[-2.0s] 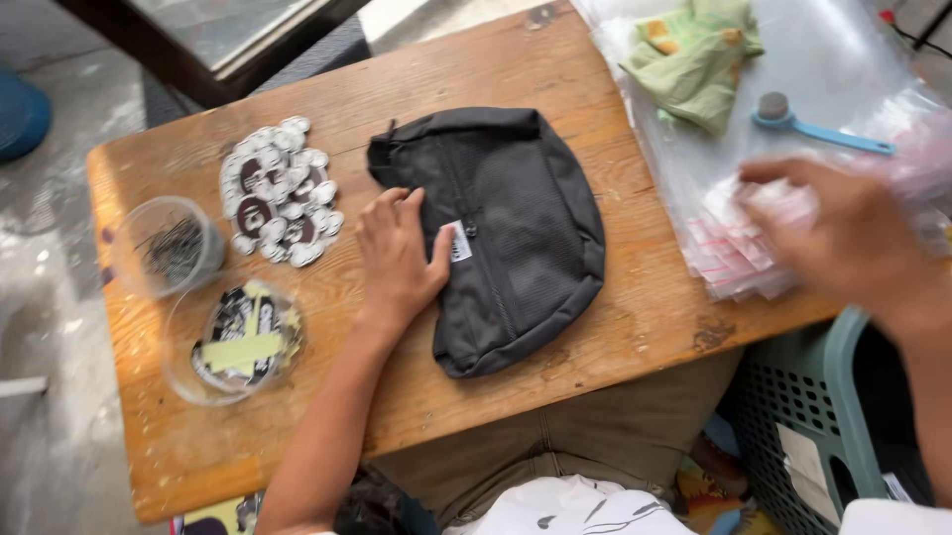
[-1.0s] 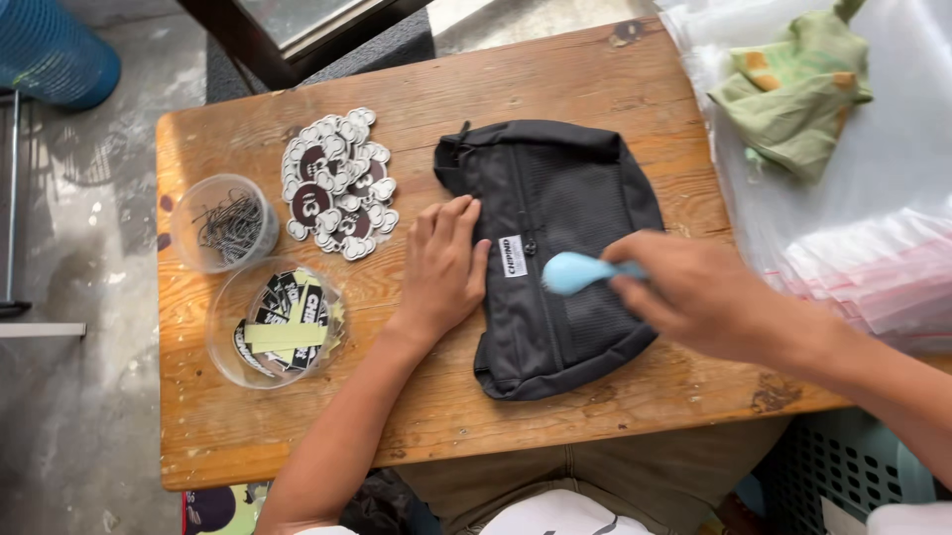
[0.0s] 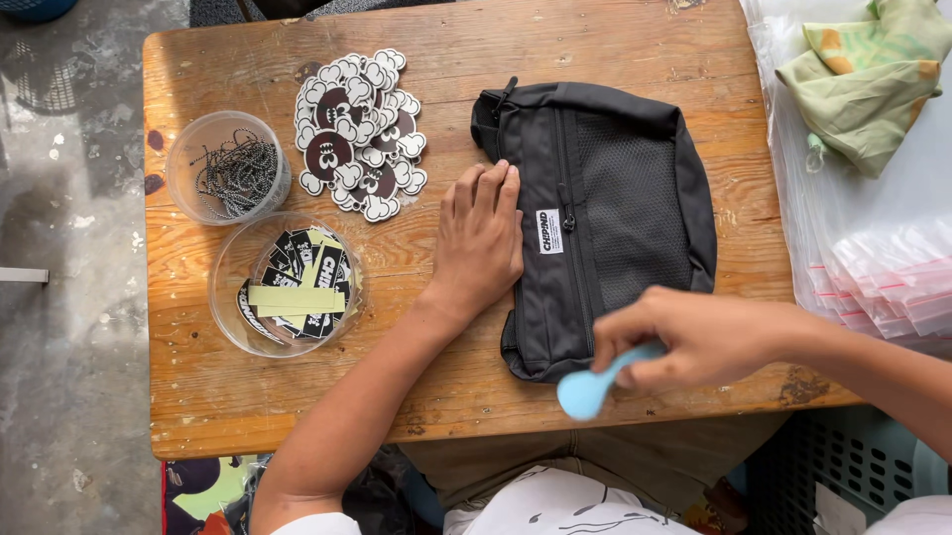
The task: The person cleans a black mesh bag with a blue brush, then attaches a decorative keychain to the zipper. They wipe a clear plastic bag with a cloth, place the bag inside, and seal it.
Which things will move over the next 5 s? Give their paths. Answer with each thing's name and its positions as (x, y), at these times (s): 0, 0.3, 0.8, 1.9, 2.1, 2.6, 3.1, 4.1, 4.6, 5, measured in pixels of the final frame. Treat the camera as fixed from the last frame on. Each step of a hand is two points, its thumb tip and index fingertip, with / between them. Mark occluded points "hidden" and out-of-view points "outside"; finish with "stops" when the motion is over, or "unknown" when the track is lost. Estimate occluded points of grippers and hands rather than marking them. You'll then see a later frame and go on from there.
light blue brush: (625, 369) (592, 266) (624, 286) (736, 208) (754, 263) (696, 359) (733, 201) (583, 118) (607, 137) (603, 101)
left hand: (516, 214)/(516, 169) (515, 215)/(517, 171) (557, 255)/(536, 189) (552, 278)/(595, 243) (551, 280)/(596, 246) (553, 282)/(597, 248) (548, 285)/(596, 252) (553, 286)/(599, 252) (531, 239)/(548, 193) (522, 239)/(518, 197)
right hand: (624, 377)/(618, 385) (586, 281)/(577, 272) (618, 302)/(606, 299) (739, 221)/(728, 208) (747, 268)/(740, 255) (685, 360)/(665, 362) (729, 208)/(714, 199) (589, 129)/(575, 115) (595, 152)/(586, 132) (593, 113)/(597, 108)

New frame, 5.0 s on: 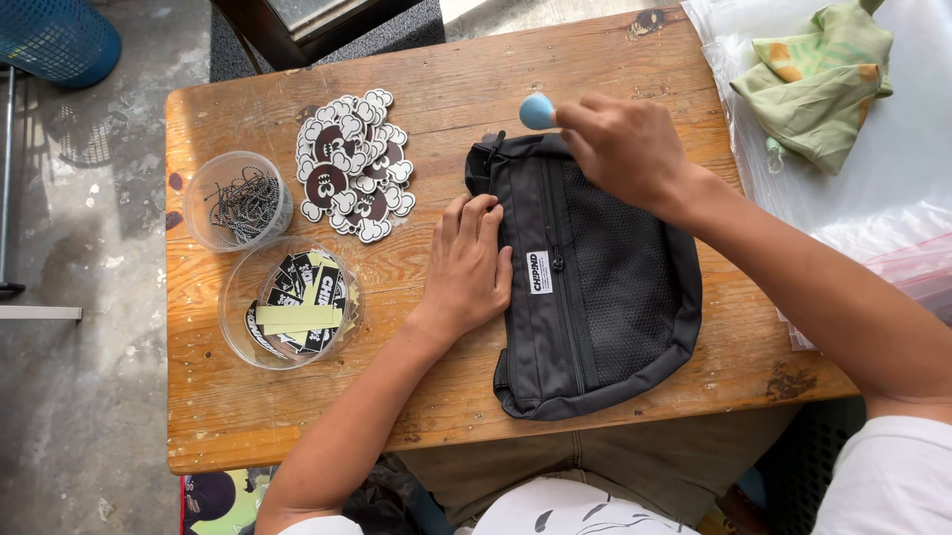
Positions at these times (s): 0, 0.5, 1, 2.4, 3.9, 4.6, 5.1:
light blue brush: (568, 122) (606, 392) (637, 186) (721, 301) (590, 171) (825, 275) (772, 353)
left hand: (507, 252)/(500, 213) (505, 253)/(501, 214) (549, 283)/(551, 227) (548, 283)/(571, 243) (546, 301)/(580, 258) (655, 285)/(631, 280) (684, 288)/(665, 302)
right hand: (562, 134)/(565, 129) (605, 402)/(594, 403) (646, 194)/(623, 182) (712, 323)/(702, 308) (591, 172)/(569, 154) (820, 283)/(824, 263) (774, 357)/(769, 352)

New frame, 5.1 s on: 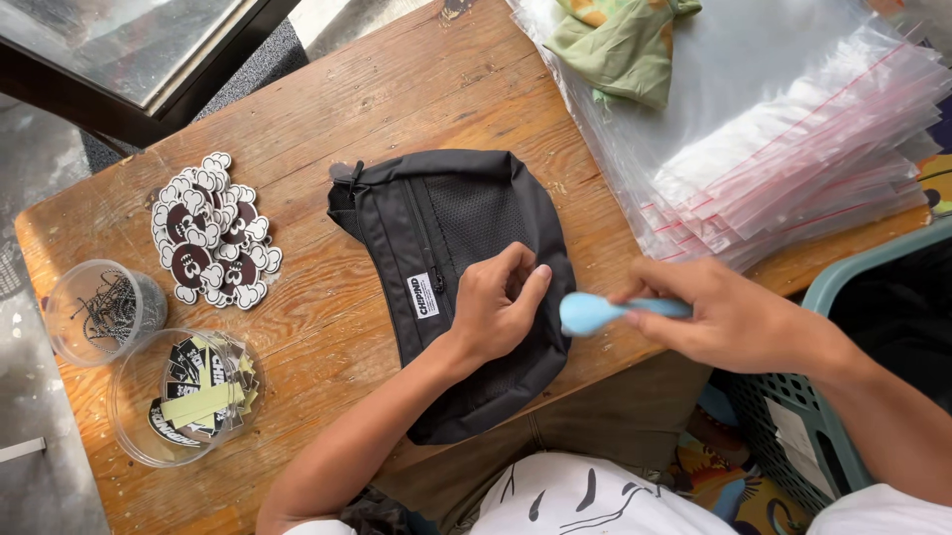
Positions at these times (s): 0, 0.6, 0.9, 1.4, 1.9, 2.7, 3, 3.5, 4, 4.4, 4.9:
black mesh zippered bag: (466, 285) (466, 285) (466, 285) (466, 285) (429, 265) (463, 283) (453, 283) stops
light blue brush: (631, 309) (586, 245) (621, 422) (574, 336) (621, 258) (515, 176) (507, 177) (397, 226) (398, 204) (477, 376) (489, 368)
left hand: (542, 267)/(530, 285) (539, 261)/(530, 283) (555, 272)/(537, 287) (406, 300)/(417, 293) (323, 345)/(375, 292) (400, 297)/(394, 308) (388, 303)/(364, 255) (388, 290)/(377, 259) (383, 296)/(374, 276) stops
right hand: (632, 313)/(629, 308) (583, 251)/(586, 241) (619, 433)/(606, 425) (575, 315)/(564, 311) (554, 212)/(599, 236) (506, 187)/(532, 181) (504, 185)/(523, 168) (396, 227)/(389, 209) (400, 214)/(400, 208) (480, 385)/(476, 378) (497, 378)/(486, 373)

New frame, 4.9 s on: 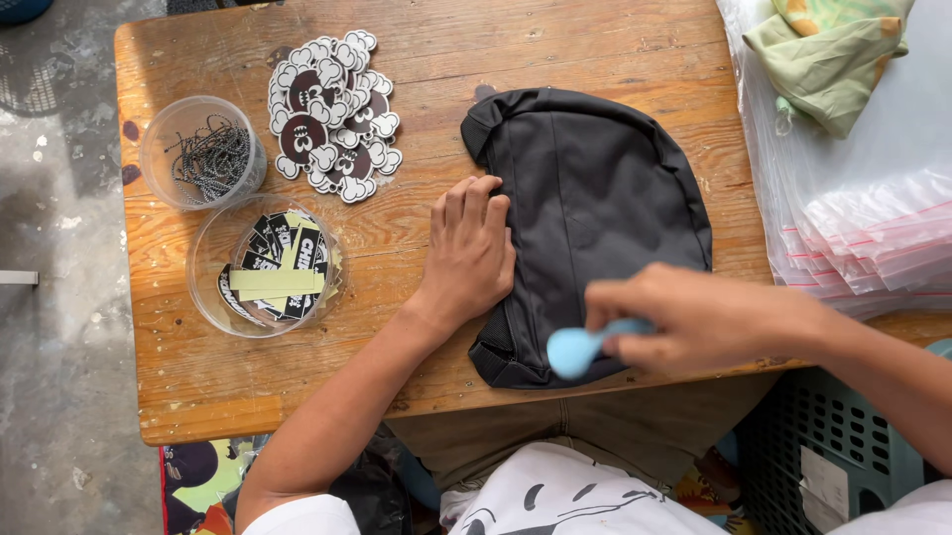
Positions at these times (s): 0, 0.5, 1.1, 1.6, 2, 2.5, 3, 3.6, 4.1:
light blue brush: (610, 336) (637, 188) (609, 210) (598, 98) (662, 127) (726, 243) (703, 323) (771, 204) (725, 195)
left hand: (502, 241)/(503, 211) (500, 237)/(522, 213) (531, 240)/(521, 215) (538, 248)/(546, 215) (541, 256)/(567, 212) stops
right hand: (619, 348)/(603, 340) (645, 202)/(635, 182) (617, 227)/(601, 207) (592, 110)/(591, 92) (658, 134)/(670, 127) (712, 257)/(732, 251) (709, 337)/(689, 330) (770, 216)/(770, 202) (717, 212)/(720, 198)

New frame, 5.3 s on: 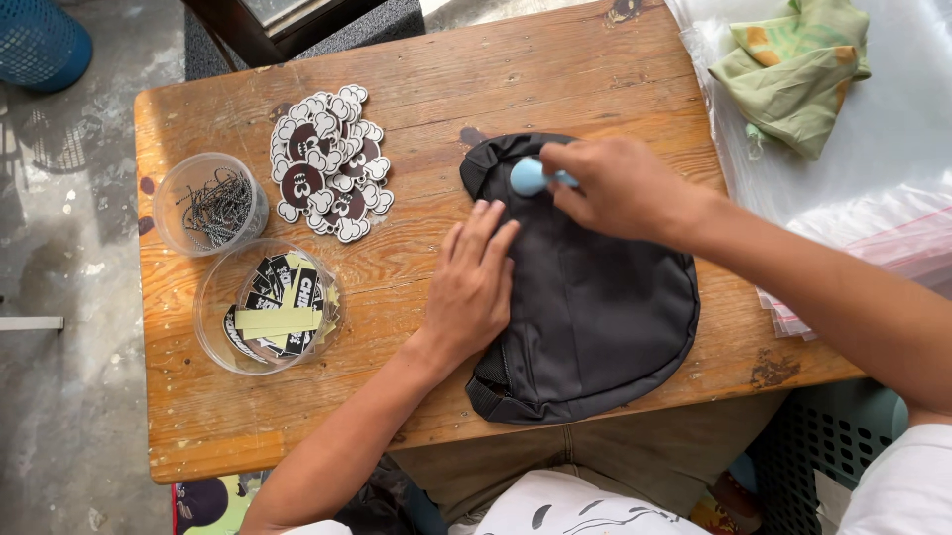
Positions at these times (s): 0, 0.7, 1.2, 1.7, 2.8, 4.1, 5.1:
black mesh zippered bag: (583, 276) (583, 276) (583, 276) (583, 276) (583, 276) (585, 238) (548, 273)
light blue brush: (559, 177) (545, 247) (608, 308) (596, 309) (575, 400) (659, 130) (853, 203)
left hand: (508, 263)/(518, 220) (499, 259)/(495, 221) (527, 274)/(498, 219) (526, 274)/(499, 219) (528, 272)/(503, 216) (395, 252)/(408, 241) (555, 319)/(565, 297)
right hand: (559, 194)/(548, 173) (554, 265)/(536, 240) (620, 325)/(598, 310) (599, 333)/(575, 303) (574, 400)/(561, 395) (624, 197)/(672, 185) (868, 222)/(854, 194)

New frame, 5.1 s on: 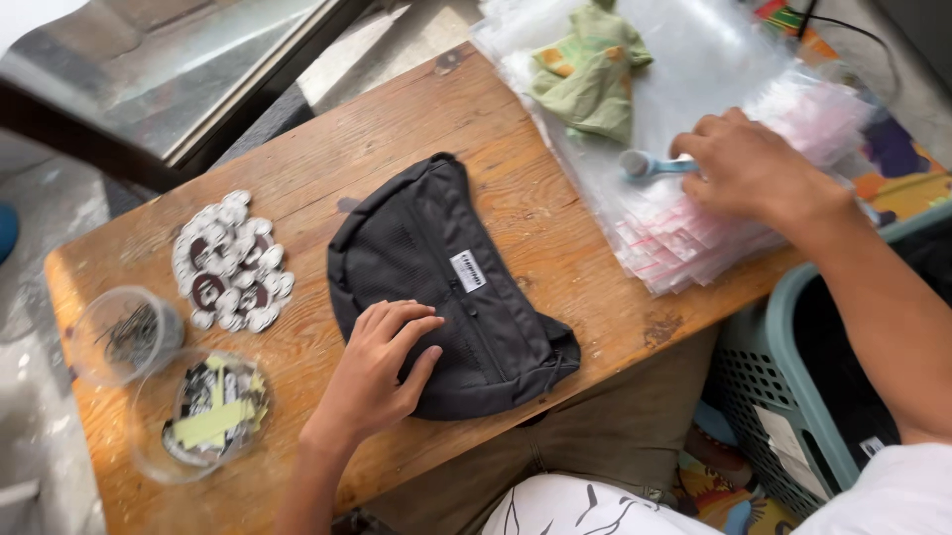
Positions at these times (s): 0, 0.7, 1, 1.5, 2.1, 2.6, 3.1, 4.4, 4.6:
thin dark string fastener: hidden hidden hidden hidden hidden (21, 300) hidden (476, 221) (511, 219)
brown and white cartoon keychain tag: hidden hidden hidden hidden hidden hidden hidden (423, 270) (456, 291)
left hand: (437, 348)/(441, 326) (145, 426)/(127, 407) (174, 386)/(142, 356) (188, 384)/(146, 354) (186, 387)/(146, 358) (199, 382)/(150, 353) (199, 386)/(149, 353) (411, 279)/(409, 272) (445, 289)/(446, 275)
right hand: (691, 179)/(677, 158) (269, 339)/(260, 325) (128, 320)/(136, 315) (140, 299)/(155, 304) (165, 302)/(175, 299) (36, 279)/(23, 285) (206, 291)/(213, 237) (522, 233)/(490, 210) (519, 234)/(505, 223)

